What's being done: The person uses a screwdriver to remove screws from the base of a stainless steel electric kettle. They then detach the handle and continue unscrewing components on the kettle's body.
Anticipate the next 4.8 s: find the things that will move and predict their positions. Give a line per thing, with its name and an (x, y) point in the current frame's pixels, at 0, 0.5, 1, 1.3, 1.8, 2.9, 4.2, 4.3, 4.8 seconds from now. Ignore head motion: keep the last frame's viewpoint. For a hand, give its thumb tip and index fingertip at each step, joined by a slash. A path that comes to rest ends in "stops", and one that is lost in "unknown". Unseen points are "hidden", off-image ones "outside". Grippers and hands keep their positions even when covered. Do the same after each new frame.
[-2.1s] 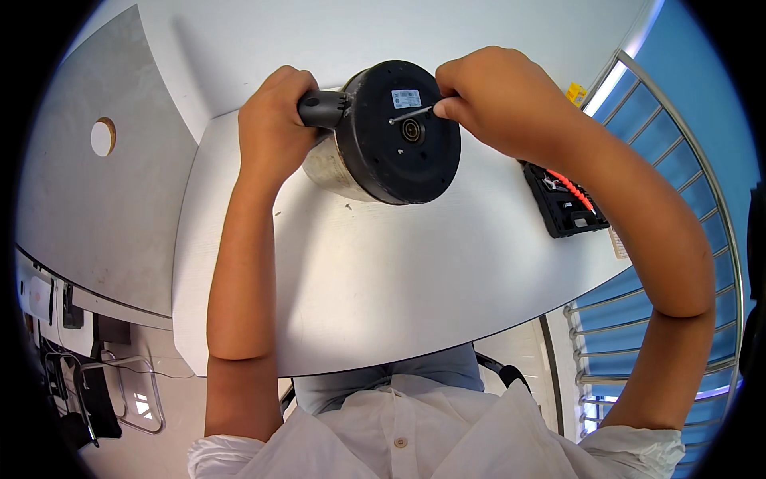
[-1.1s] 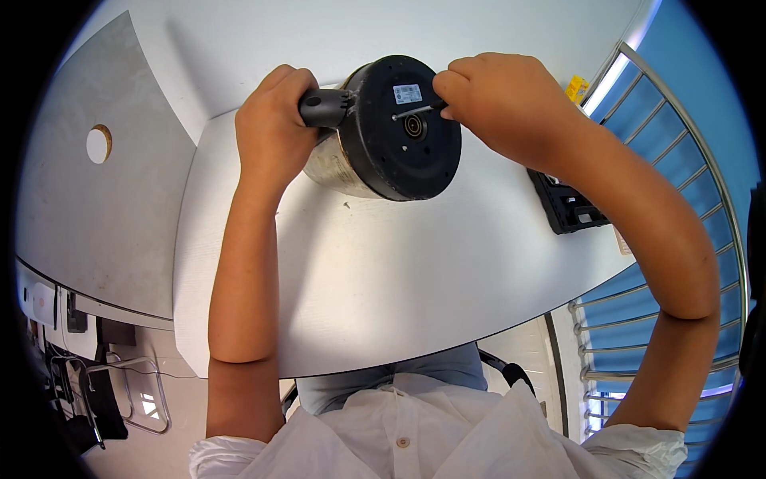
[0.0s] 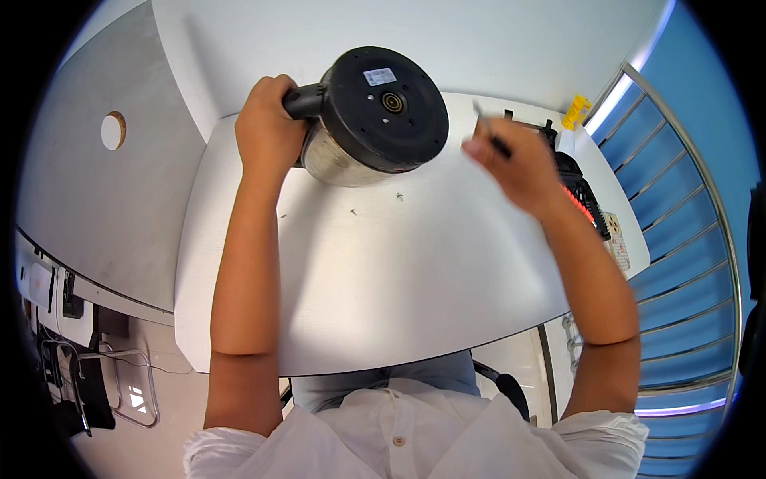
stainless steel electric kettle: (371, 117) (343, 112) (345, 114) (347, 114) stops
black-handled screwdriver: (492, 138) (403, 182) (408, 181) (490, 109) (400, 108) (410, 100) (379, 203) (382, 202) (448, 172)
small silver screw: (400, 195) (398, 195) hidden hidden hidden (390, 119) stops
left hand: (294, 111)/(291, 98) (271, 113)/(265, 105) (268, 115)/(264, 106) (271, 116)/(265, 104) (279, 112)/(272, 104) stops
right hand: (455, 147)/(486, 153) (402, 192)/(396, 192) (406, 186)/(405, 184) (448, 112)/(449, 106) (394, 114)/(395, 108) (401, 115)/(406, 104) (392, 208)/(391, 205) (391, 208)/(393, 206) (447, 176)/(443, 173)

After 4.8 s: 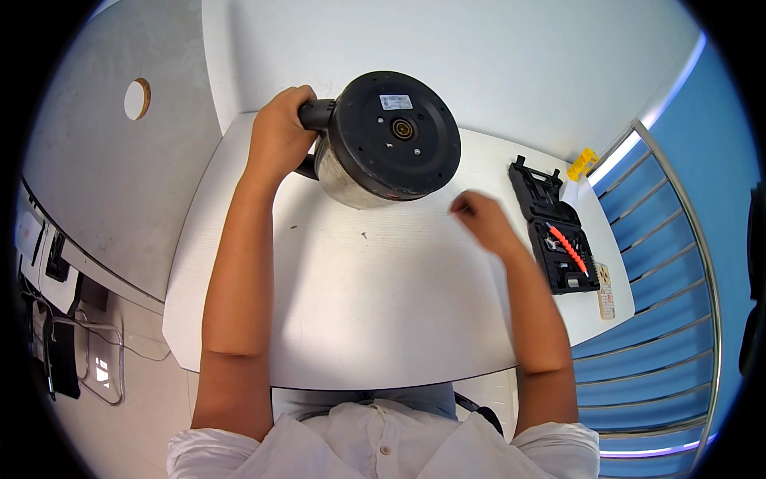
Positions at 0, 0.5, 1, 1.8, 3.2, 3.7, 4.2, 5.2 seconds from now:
black-handled screwdriver: (461, 210) (442, 104) (443, 106) (464, 113) (421, 155) (422, 155) (474, 134) (469, 138)
small silver screw: (416, 151) (411, 169) (418, 170) (415, 161) hidden hidden (420, 169) (419, 168)
right hand: (459, 214)/(456, 210) (434, 124)/(433, 125) (433, 129)/(430, 129) (443, 122)/(444, 122) (426, 162)/(426, 155) (423, 167)/(432, 160) (493, 144)/(487, 130) (494, 146)/(492, 142)

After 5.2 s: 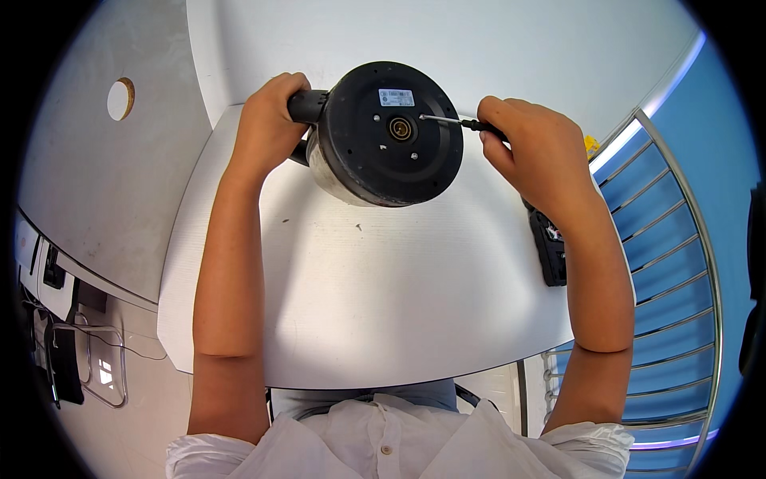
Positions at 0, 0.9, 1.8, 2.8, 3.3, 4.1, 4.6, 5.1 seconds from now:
stainless steel electric kettle: (382, 135) (383, 137) (385, 142) (394, 150) (395, 151) (405, 163) (422, 177) (418, 169)
black-handled screwdriver: (467, 123) (465, 117) (471, 120) (478, 128) (487, 136) (496, 152) (507, 180) (501, 169)
small silver screw: (414, 156) (419, 158) (422, 165) (431, 176) (434, 177) (445, 190) (458, 206) (457, 198)
small silver screw: (423, 116) (426, 118) (431, 125) (440, 137) (443, 137) (455, 152) (468, 168) (464, 160)
left hand: (301, 117)/(299, 101) (306, 115)/(304, 101) (311, 117)/(310, 103) (323, 119)/(323, 108) (328, 122)/(327, 110) (344, 128)/(343, 119) (363, 137)/(364, 130) (359, 132)/(358, 127)
right hand: (494, 132)/(491, 127) (483, 126)/(484, 110) (501, 122)/(497, 104) (502, 124)/(502, 123) (510, 143)/(518, 135) (518, 159)/(517, 153) (510, 182)/(525, 195) (514, 180)/(520, 178)

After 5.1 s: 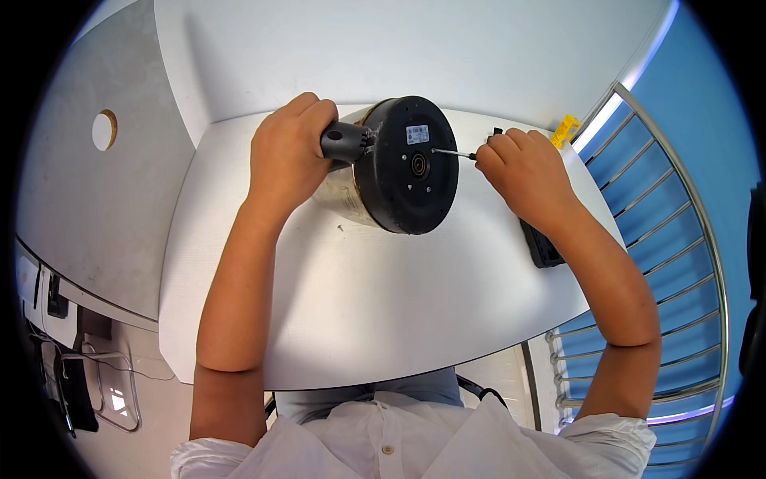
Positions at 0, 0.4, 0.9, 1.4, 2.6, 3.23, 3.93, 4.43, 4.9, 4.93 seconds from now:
stainless steel electric kettle: (388, 165) (392, 173) (387, 166) (389, 173) (390, 171) (396, 176) (384, 168) (333, 116) (339, 122) (336, 122)
black-handled screwdriver: (472, 156) (476, 168) (472, 160) (473, 173) (458, 175) (459, 175) (462, 174) (366, 205) (441, 134) (434, 134)
small silver screw: (429, 189) (430, 198) (426, 188) (425, 198) (420, 197) (423, 200) (416, 190) (366, 114) (370, 129) (367, 129)
small silver screw: (433, 151) (438, 161) (433, 152) (434, 162) (426, 161) (429, 167) (426, 158) (360, 83) (366, 95) (363, 95)
left hand: (328, 137)/(324, 132) (334, 139)/(336, 133) (330, 139)/(330, 131) (340, 137)/(339, 135) (331, 141)/(337, 137) (346, 145)/(350, 145) (339, 138)/(343, 135) (262, 116)/(257, 103) (267, 121)/(262, 111) (267, 122)/(261, 111)
right hand: (487, 165)/(492, 162) (481, 174)/(500, 172) (478, 166)/(493, 167) (478, 182)/(489, 176) (467, 187)/(474, 187) (467, 185)/(478, 185) (463, 184)/(474, 180) (369, 211)/(366, 207) (445, 145)/(444, 140) (445, 144)/(445, 138)

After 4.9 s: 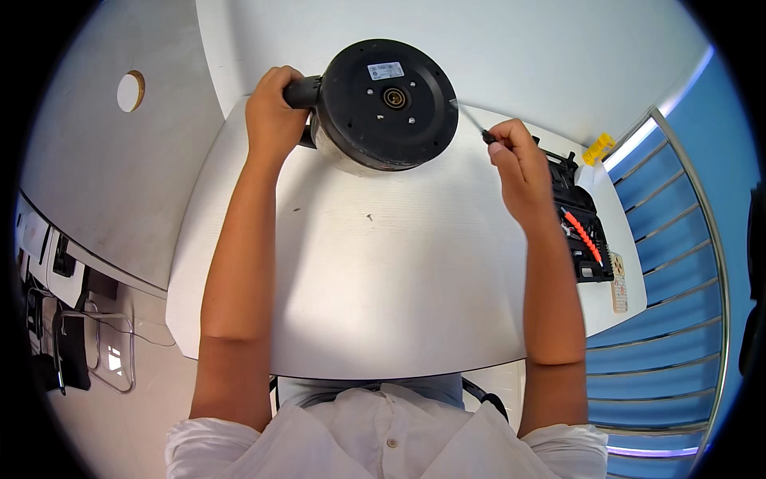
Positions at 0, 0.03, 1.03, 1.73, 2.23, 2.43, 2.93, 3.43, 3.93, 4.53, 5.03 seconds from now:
stainless steel electric kettle: (381, 108) (377, 108) (383, 108) (387, 109) (389, 113) (388, 113) (389, 112) (391, 111) (394, 117) stops
black-handled screwdriver: (486, 135) (480, 134) (453, 115) (445, 113) (458, 120) (457, 123) (457, 122) (456, 121) (460, 121) (462, 128) (457, 131)
small silver screw: (412, 120) (408, 119) (414, 120) (417, 121) (423, 129) (422, 129) (423, 127) (425, 126) (430, 136) stops
small silver screw: (412, 84) (408, 83) (416, 84) (420, 86) (427, 91) (424, 89) (426, 90) (426, 89) (434, 98) stops
left hand: (305, 98)/(301, 87) (304, 99)/(300, 87) (305, 98)/(301, 89) (310, 102)/(306, 89) (316, 102)/(314, 91) (316, 102)/(312, 90) (316, 102)/(314, 90) (318, 102)/(314, 90) (322, 103)/(318, 90) stops
right hand: (489, 147)/(489, 141) (490, 146)/(490, 140) (490, 115)/(472, 112) (478, 111)/(468, 111) (477, 108)/(473, 107) (475, 113)/(478, 112) (481, 119)/(474, 111) (491, 123)/(483, 120) (489, 112)/(481, 110) (483, 126)/(478, 120) (475, 126)/(484, 124)

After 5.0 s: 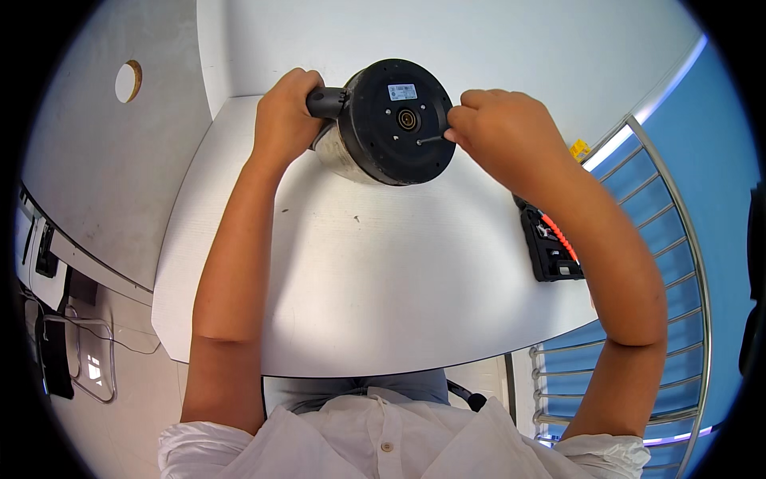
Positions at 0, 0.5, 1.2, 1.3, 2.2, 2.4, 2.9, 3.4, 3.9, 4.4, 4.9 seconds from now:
stainless steel electric kettle: (384, 123) (384, 124) (386, 127) (387, 127) (386, 164) (378, 170) (360, 178) (352, 174) (345, 173) (342, 167) (344, 173)
black-handled screwdriver: (445, 137) (452, 135) (456, 145) (457, 148) (458, 203) (453, 208) (435, 215) (435, 202) (426, 203) (426, 189) (432, 195)
small silver screw: (419, 143) (418, 143) (421, 148) (421, 150) (427, 186) (422, 191) (410, 194) (402, 187) (396, 183) (396, 173) (398, 180)
small silver screw: (423, 108) (421, 107) (422, 112) (422, 114) (426, 155) (416, 161) (401, 170) (397, 164) (388, 162) (384, 152) (389, 159)
left hand: (321, 104)/(316, 97) (320, 104)/(316, 95) (314, 111)/(315, 98) (316, 112)/(316, 98) (330, 188)/(335, 178) (330, 218)/(331, 201) (329, 252)/(322, 228) (327, 248)/(310, 232) (326, 256)/(303, 244) stops
right hand: (462, 132)/(470, 131) (477, 129)/(474, 121) (469, 146)/(475, 138) (467, 150)/(479, 145) (466, 216)/(475, 213) (462, 218)/(470, 217) (450, 226)/(453, 235) (440, 210)/(448, 208) (433, 215)/(440, 211) (431, 195)/(441, 203) (440, 202)/(447, 199)

